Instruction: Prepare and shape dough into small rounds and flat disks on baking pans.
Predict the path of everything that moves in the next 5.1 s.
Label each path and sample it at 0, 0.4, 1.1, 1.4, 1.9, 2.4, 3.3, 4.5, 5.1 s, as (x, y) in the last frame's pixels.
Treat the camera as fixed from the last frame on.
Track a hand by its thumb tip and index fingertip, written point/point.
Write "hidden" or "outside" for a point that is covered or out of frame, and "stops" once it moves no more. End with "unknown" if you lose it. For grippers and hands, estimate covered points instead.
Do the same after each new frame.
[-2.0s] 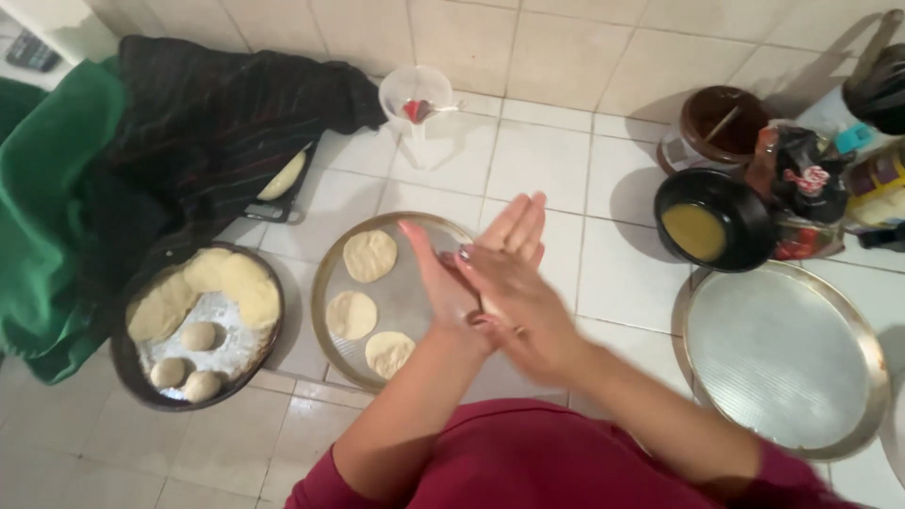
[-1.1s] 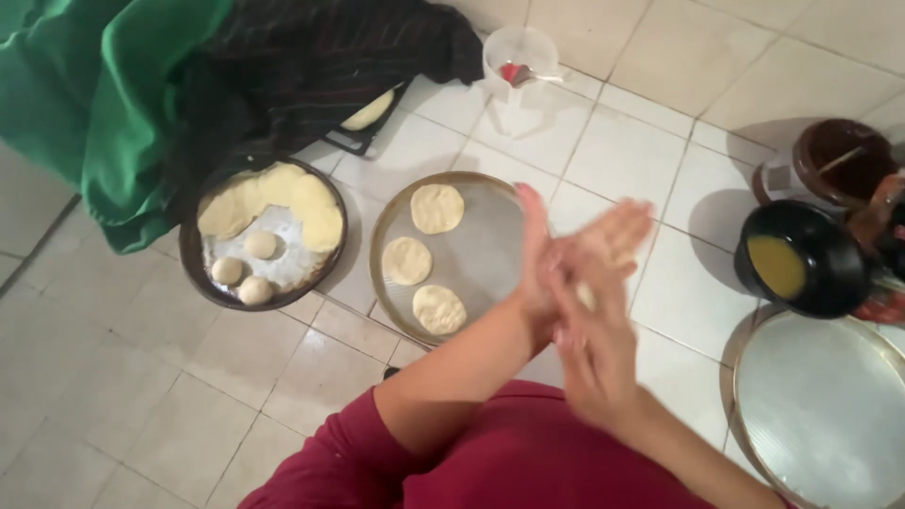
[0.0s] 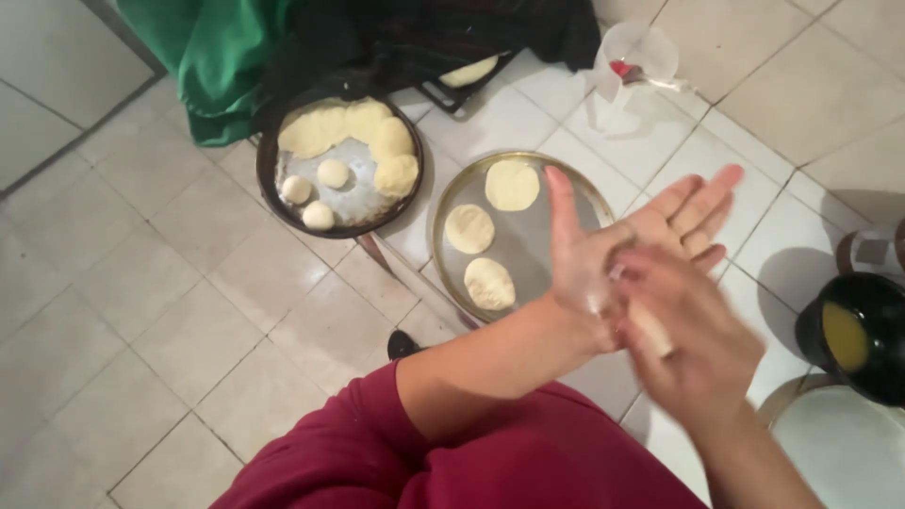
small pale dough ball: (651, 331) (592, 269) (384, 187) (325, 183) (362, 193) (343, 216) stops
pale dough piece: (396, 175) (396, 175) (396, 175) (396, 175) (396, 175) (384, 187) (404, 172) (500, 223) (619, 380)
left hand: (537, 165)/(712, 182) (415, 160)/(600, 139) (222, 144)/(361, 123) (148, 126)/(313, 118) (142, 132)/(195, 116) (199, 202)/(220, 199) (330, 180)/(324, 153) (473, 192)/(491, 203) (642, 371)/(641, 369)
right hand: (622, 306)/(622, 276) (551, 235)/(550, 217) (322, 161)/(312, 146) (259, 171)/(247, 146) (335, 188)/(337, 182) (357, 197)/(359, 176) (395, 153)/(389, 150) (510, 206)/(514, 188) (661, 385)/(656, 373)

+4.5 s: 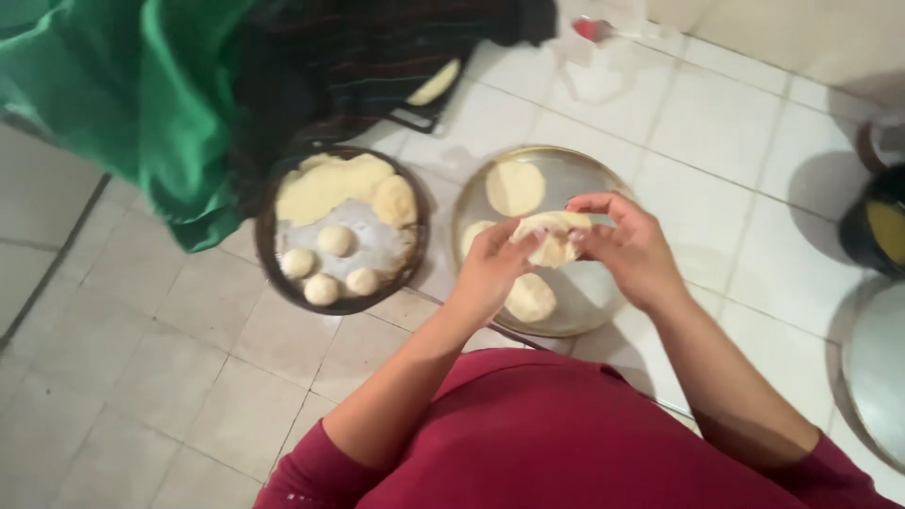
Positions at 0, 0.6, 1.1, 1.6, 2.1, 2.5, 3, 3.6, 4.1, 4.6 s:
pale dough piece: (552, 236) (765, 350) (709, 321) (697, 318) (712, 320) (699, 347) (719, 348) (833, 395) (832, 384) (784, 350)
left hand: (530, 226)/(548, 228) (745, 342)/(738, 338) (650, 376)/(673, 337) (674, 354)/(672, 337) (684, 346)/(692, 313) (694, 330)/(697, 301) (716, 329)/(711, 317) (818, 386)/(815, 342) (785, 376)/(780, 366) (761, 344)/(759, 340)
right hand: (577, 231)/(572, 209) (766, 349)/(756, 338) (719, 390)/(708, 350) (679, 370)/(679, 329) (667, 392)/(694, 326) (707, 337)/(691, 314) (790, 387)/(782, 380) (815, 399)/(814, 390) (852, 377)/(857, 370) (817, 406)/(833, 398)

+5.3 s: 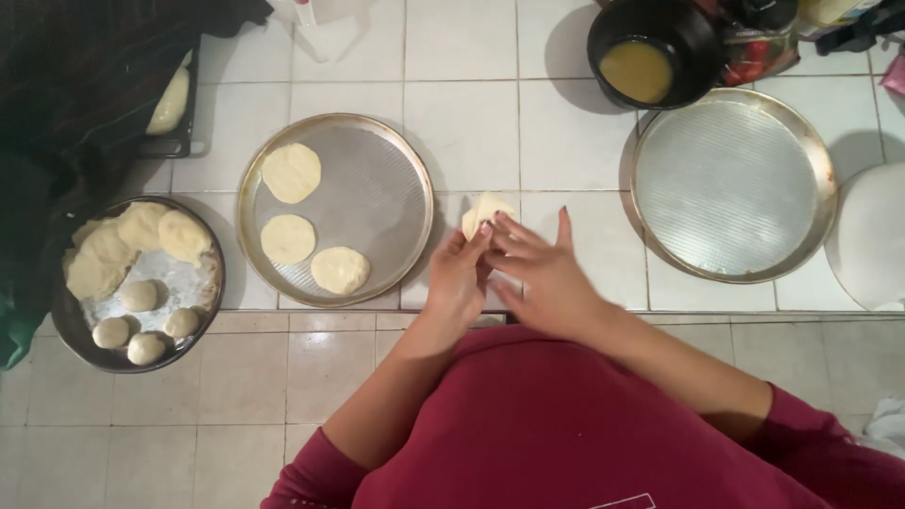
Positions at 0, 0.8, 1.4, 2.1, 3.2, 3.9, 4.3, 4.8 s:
pale dough piece: (488, 216) (481, 213) (501, 218) (481, 256) (476, 236) (468, 219) (368, 247) (183, 358)
left hand: (484, 226)/(489, 226) (468, 215)/(483, 211) (504, 232)/(501, 209) (481, 222)/(502, 197) (484, 226)/(487, 172) (364, 187)/(499, 164) (299, 223)/(421, 166) (106, 352)/(195, 216)
right hand: (499, 288)/(488, 264) (511, 272)/(487, 249) (516, 225)/(509, 181) (491, 280)/(485, 227) (521, 241)/(512, 210) (468, 210)/(450, 180) (372, 202)/(345, 184) (228, 354)/(194, 346)

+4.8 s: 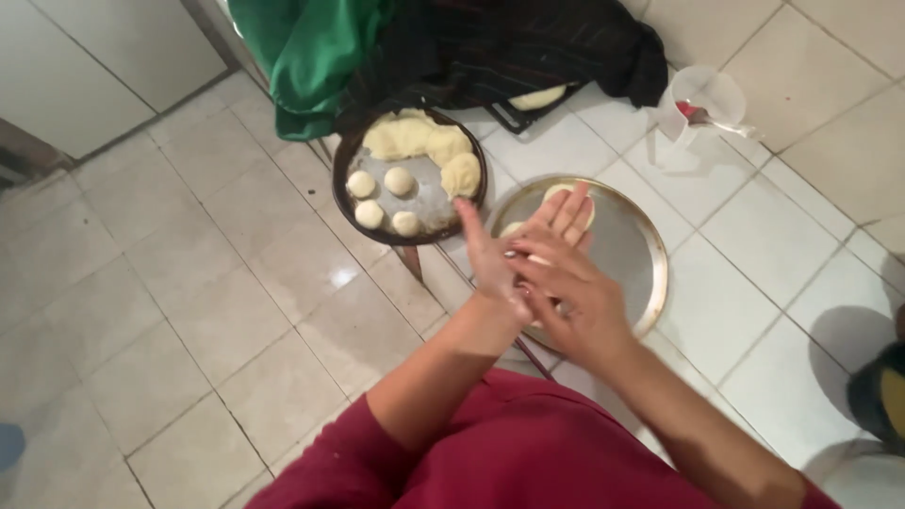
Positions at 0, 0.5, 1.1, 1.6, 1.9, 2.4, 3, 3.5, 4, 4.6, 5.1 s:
pale dough piece: (543, 269) (469, 251) (347, 210) (353, 229) (369, 220) (384, 211) (386, 219) stops
pale dough piece: (460, 174) (460, 174) (460, 174) (460, 174) (460, 174) (460, 174) (447, 185) (464, 158) (461, 94) (500, 227) (505, 220)
left hand: (446, 202)/(564, 186) (428, 216)/(541, 215) (337, 203)/(453, 190) (280, 214)/(408, 187) (263, 243)/(345, 207) (275, 266)/(311, 246) (336, 259)/(350, 254) (391, 250)/(395, 246) (433, 178)/(447, 172) (490, 243)/(499, 220) (471, 242)/(482, 236)
right hand: (524, 285)/(515, 259) (467, 265)/(462, 225) (372, 245)/(367, 217) (360, 291)/(355, 276) (382, 282)/(372, 267) (409, 248)/(407, 215) (450, 188)/(450, 180) (469, 134)/(468, 133) (472, 73)/(475, 64) (509, 223)/(509, 207) (534, 197)/(546, 178)

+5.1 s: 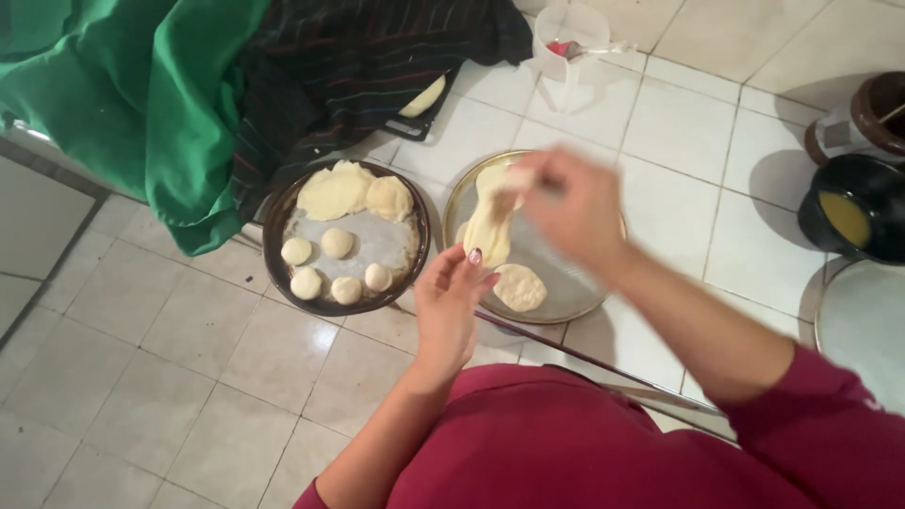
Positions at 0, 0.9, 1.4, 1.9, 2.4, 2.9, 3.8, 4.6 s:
pale dough piece: (493, 219) (515, 254) (485, 254) (526, 269) (490, 233) (517, 255) hidden hidden
left hand: (473, 255)/(478, 244) (513, 276)/(511, 271) (482, 251)/(493, 226) (517, 288)/(517, 253) (475, 241)/(495, 233) (510, 263)/(529, 248) (409, 232)/(520, 200) (380, 237)/(486, 189)
right hand: (517, 188)/(520, 165) (541, 235)/(533, 226) (520, 305)/(516, 268) (541, 270)/(532, 257) (504, 299)/(500, 259) (530, 241)/(527, 223) (468, 266)/(454, 225) (458, 267)/(440, 237)

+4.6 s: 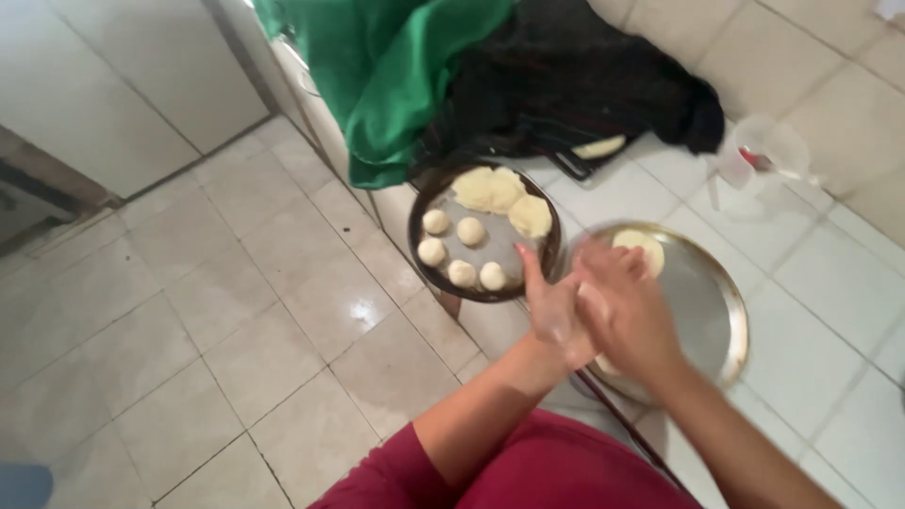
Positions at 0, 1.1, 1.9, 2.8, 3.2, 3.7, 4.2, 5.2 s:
pale dough piece: hidden hidden (613, 326) (507, 332) (509, 269) (489, 295) stops
flat pale dough piece: (530, 216) (530, 216) (530, 216) (530, 216) (530, 216) (530, 216) (488, 225) (563, 214)
left hand: (512, 249)/(622, 245) (498, 235)/(626, 224) (553, 265)/(647, 259) (447, 262)/(552, 263) (364, 233)/(413, 217) (303, 262)/(351, 233) (416, 318)/(409, 312) (434, 302)/(410, 286)
right hand: (576, 303)/(568, 270) (560, 308)/(555, 261) (601, 311)/(605, 268) (499, 305)/(491, 283) (495, 265)/(500, 250) (515, 231)/(519, 211) (490, 240)/(498, 221) (560, 222)/(561, 198)

